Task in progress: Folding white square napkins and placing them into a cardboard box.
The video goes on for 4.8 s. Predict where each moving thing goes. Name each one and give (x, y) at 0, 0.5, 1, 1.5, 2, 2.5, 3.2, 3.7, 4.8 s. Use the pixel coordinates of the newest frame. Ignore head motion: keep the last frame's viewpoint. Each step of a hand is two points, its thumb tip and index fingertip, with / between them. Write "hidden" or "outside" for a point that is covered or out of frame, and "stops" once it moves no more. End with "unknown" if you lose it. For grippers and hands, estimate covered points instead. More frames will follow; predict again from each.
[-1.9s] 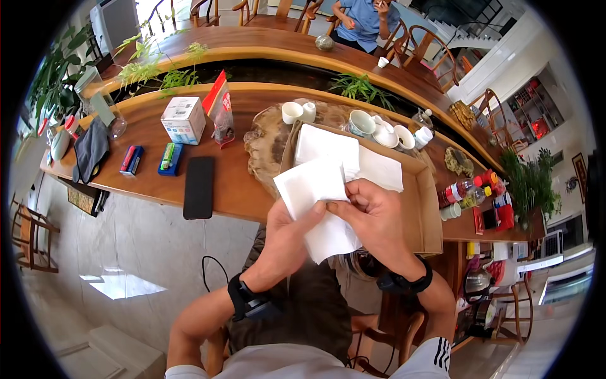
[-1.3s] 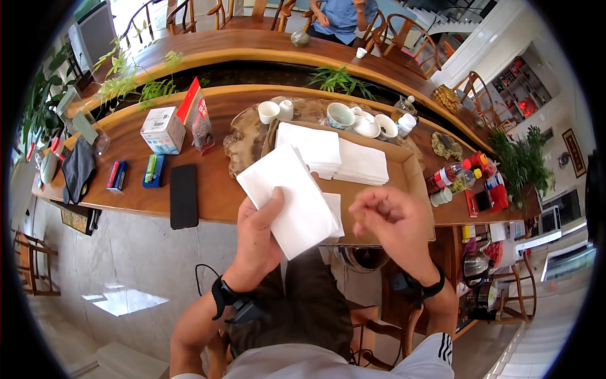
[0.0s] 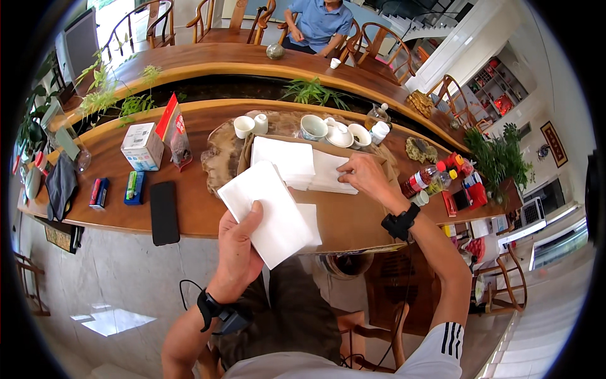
stack of white napkins: (266, 212) (266, 213) (267, 211) (255, 208) (252, 213) (259, 215) (255, 212) (275, 215) (260, 211)
single white napkin: (333, 171) (338, 169) (341, 161) (282, 197) (287, 196) (294, 202) (299, 214) (285, 212) hidden
left hand: (259, 198)/(268, 185) (259, 197)/(267, 184) (261, 198)/(269, 187) (268, 201)/(272, 187) (267, 202)/(267, 187) (273, 208)/(270, 189) (266, 206)/(271, 186) (276, 205)/(274, 185) (247, 194)/(261, 179)
right hand: (341, 176)/(342, 168) (351, 168)/(353, 165) (354, 166)/(354, 165) (301, 212)/(301, 198) (306, 202)/(319, 155) (303, 198)/(297, 171) (295, 201)/(295, 190) (283, 199)/(282, 191) (297, 217)/(299, 193)

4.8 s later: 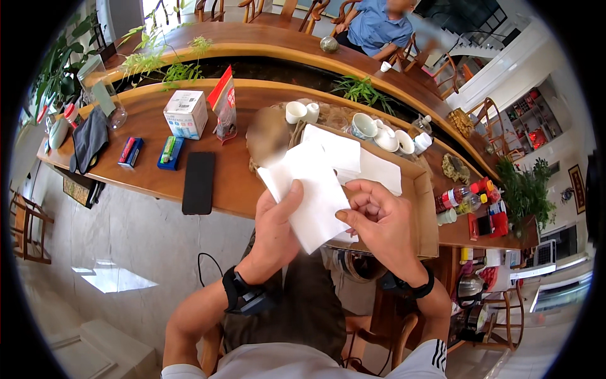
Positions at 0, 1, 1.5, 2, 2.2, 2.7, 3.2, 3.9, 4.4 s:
stack of white napkins: (306, 197) (326, 206) (327, 204) (340, 168) (349, 173) (398, 195) (398, 205) (393, 213) (393, 215)
left hand: (298, 178)/(312, 166) (300, 182)/(316, 173) (305, 182)/(319, 173) (330, 167)/(335, 144) (337, 177)/(343, 154) (392, 196)/(397, 182) (391, 209)/(393, 200) (387, 215)/(389, 203) (389, 214)/(384, 205)
right hand: (342, 210)/(347, 187) (340, 211)/(339, 202) (339, 212)/(336, 203) (352, 185)/(351, 169) (359, 194)/(360, 179) (392, 215)/(390, 200) (393, 220)/(395, 207) (389, 225)/(390, 216) (388, 226)/(389, 214)

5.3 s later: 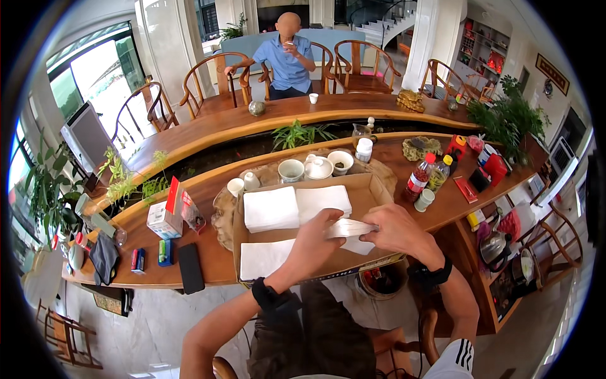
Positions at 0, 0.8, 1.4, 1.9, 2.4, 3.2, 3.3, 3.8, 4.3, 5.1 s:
stack of white napkins: (350, 231) (349, 239) (350, 242) (348, 243) (350, 241) (358, 215) (355, 220) (353, 223) (350, 230) (340, 216)
left hand: (342, 236)/(340, 211) (343, 243)/(345, 228) (338, 243)/(342, 230) (339, 244)/(340, 230) (338, 243)/(340, 230) (334, 220)/(318, 192) (344, 226)/(338, 201) (341, 226)/(337, 215) (340, 237)/(335, 217) (324, 220)/(329, 208)
right hand: (365, 232)/(365, 225) (366, 236)/(366, 232) (365, 237)/(362, 232) (364, 240)/(364, 237) (367, 239)/(365, 235) (363, 224)/(358, 213) (359, 227)/(354, 214) (354, 234)/(353, 225) (350, 243)/(347, 225) (354, 236)/(353, 221)

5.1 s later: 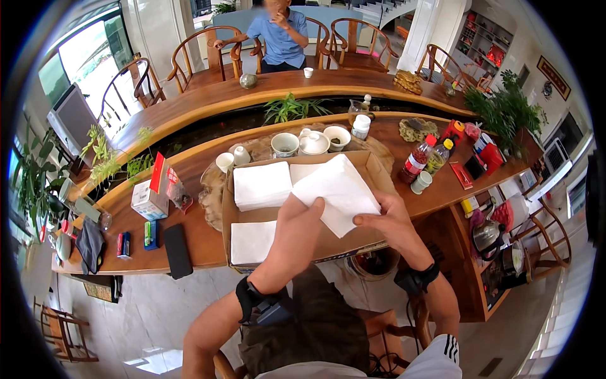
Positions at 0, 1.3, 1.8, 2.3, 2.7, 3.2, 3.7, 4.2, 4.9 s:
stack of white napkins: (337, 193) (265, 189) (259, 202) (257, 205) (328, 201) (347, 205) (338, 207) (341, 209) (346, 209)
left hand: (321, 197)/(325, 185) (239, 205)/(240, 185) (252, 193)/(252, 178) (248, 194)/(256, 175) (311, 206)/(301, 183) (338, 210)/(332, 192) (330, 217)/(323, 194) (335, 218)/(325, 191) (335, 212)/(331, 199)
right hand: (352, 215)/(351, 199) (294, 192)/(298, 181) (277, 231)/(283, 207) (317, 232)/(314, 218) (321, 226)/(334, 177) (349, 213)/(347, 196) (347, 217)/(344, 204) (345, 220)/(345, 208) (354, 209)/(355, 191)

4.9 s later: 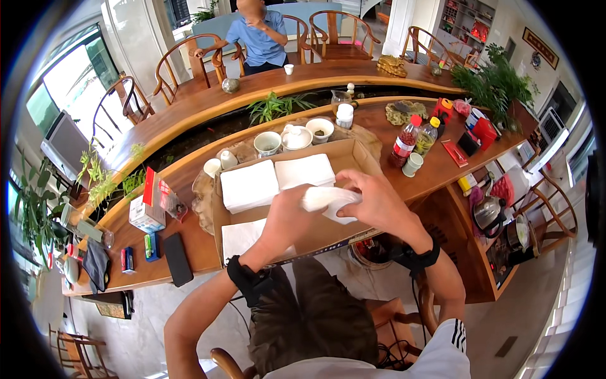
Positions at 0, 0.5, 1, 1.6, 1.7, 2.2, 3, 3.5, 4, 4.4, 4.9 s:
stack of white napkins: (332, 202) (332, 205) (333, 211) (340, 195) (341, 188) (324, 186) (330, 206) (331, 205) (335, 206) (341, 210) (339, 211)
left hand: (323, 206)/(317, 193) (319, 214)/(315, 197) (317, 218)/(318, 201) (317, 206)/(304, 171) (311, 204)/(290, 166) (313, 201)/(315, 188) (308, 214)/(305, 205) (314, 213)/(312, 195) (314, 216)/(308, 205) (304, 215)/(312, 196) (299, 217)/(310, 185)
right hand: (340, 201)/(339, 183) (352, 204)/(347, 196) (358, 207)/(352, 202) (353, 198)/(355, 185) (351, 193)/(353, 182) (331, 196)/(329, 184) (338, 212)/(337, 193) (336, 211)/(334, 194) (340, 211)/(338, 198) (345, 203)/(342, 187) (343, 206)/(343, 186)

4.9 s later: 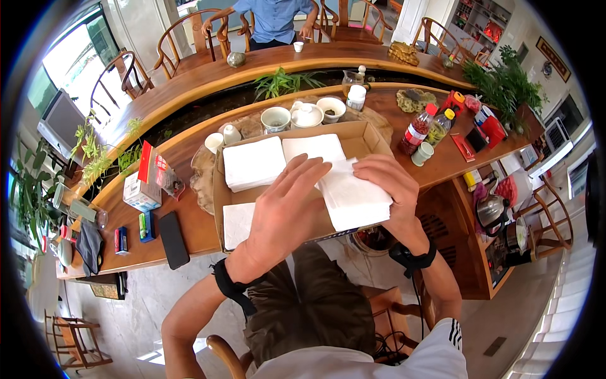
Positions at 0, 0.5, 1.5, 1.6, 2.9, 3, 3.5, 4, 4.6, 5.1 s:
stack of white napkins: (354, 195) (339, 191) (341, 193) (341, 193) (342, 197) (342, 196) (346, 188) (341, 189) (350, 176) (344, 177)
left hand: (310, 199)/(326, 165) (319, 194)/(333, 170) (319, 199)/(320, 182) (319, 199)/(319, 182) (320, 198)/(323, 181) (320, 195)/(323, 180) (326, 186)/(314, 173) (328, 181)/(317, 168) (340, 183)/(327, 143) (329, 181)/(322, 174)
right hand: (358, 190)/(361, 169) (359, 188)/(347, 175) (361, 197)/(358, 190) (361, 196)/(358, 189) (356, 199)/(357, 191) (358, 199)/(358, 190) (364, 198)/(369, 188) (358, 200)/(353, 169) (354, 177)/(354, 173) (346, 180)/(343, 168)

